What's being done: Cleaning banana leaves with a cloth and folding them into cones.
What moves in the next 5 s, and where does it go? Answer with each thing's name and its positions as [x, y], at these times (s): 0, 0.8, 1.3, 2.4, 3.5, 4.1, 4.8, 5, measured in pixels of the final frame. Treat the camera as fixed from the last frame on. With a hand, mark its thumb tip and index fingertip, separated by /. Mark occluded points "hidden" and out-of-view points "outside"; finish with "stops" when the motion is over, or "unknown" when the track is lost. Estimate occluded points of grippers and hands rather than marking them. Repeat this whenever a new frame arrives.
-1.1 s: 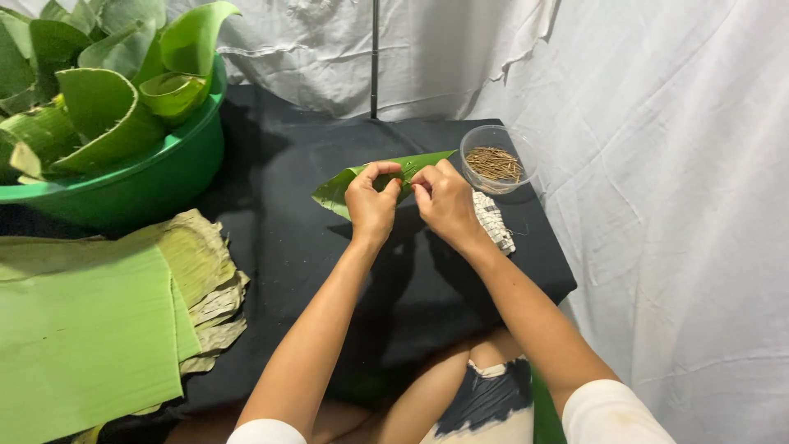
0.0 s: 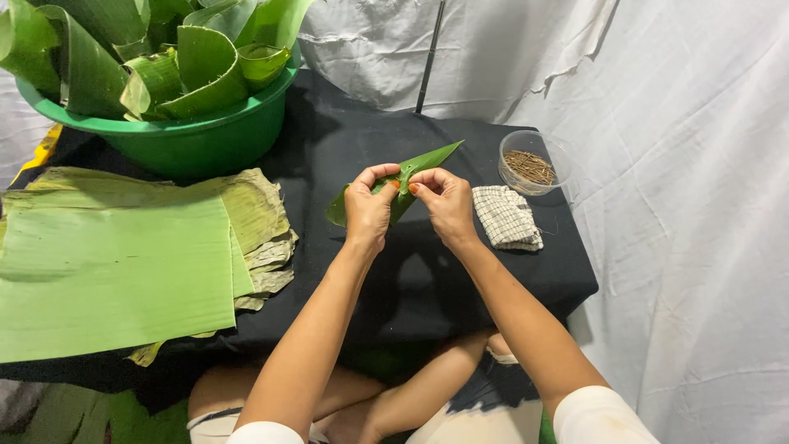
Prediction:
green banana leaf cone: [394, 185] [371, 181] [383, 145] [366, 165] [358, 189] [390, 209] [394, 231] [394, 234]
left hand: [396, 185]/[394, 166] [361, 195]/[368, 164] [408, 179]/[405, 137] [360, 181]/[353, 161] [357, 186]/[353, 169] [388, 218]/[386, 187] [388, 241]/[394, 206] [385, 245]/[395, 213]
right hand: [409, 188]/[410, 183] [420, 217]/[421, 193] [391, 236]/[403, 214] [382, 248]/[386, 236] [390, 243]/[391, 232] [443, 181]/[432, 183] [439, 196]/[436, 182] [429, 208]/[428, 192]

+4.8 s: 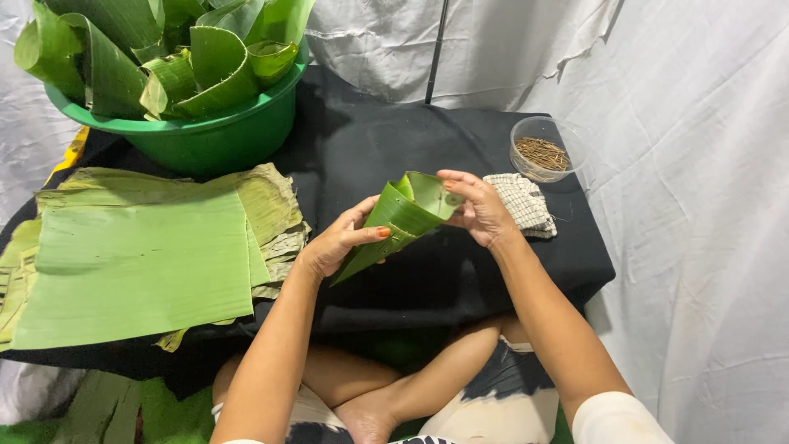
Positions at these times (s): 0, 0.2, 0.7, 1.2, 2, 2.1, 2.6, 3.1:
green banana leaf cone: [398, 222] [398, 225] [412, 190] [388, 176] [331, 102] [334, 68] outside outside
left hand: [391, 232]/[397, 197] [389, 235]/[399, 204] [356, 216]/[359, 192] [320, 206]/[316, 178] [226, 110]/[201, 95] [225, 74]/[202, 61] outside outside
right hand: [442, 185]/[440, 172] [433, 198]/[432, 182] [468, 163]/[460, 150] [428, 157]/[413, 146] [369, 104]/[343, 97] [370, 79]/[344, 70] outside outside

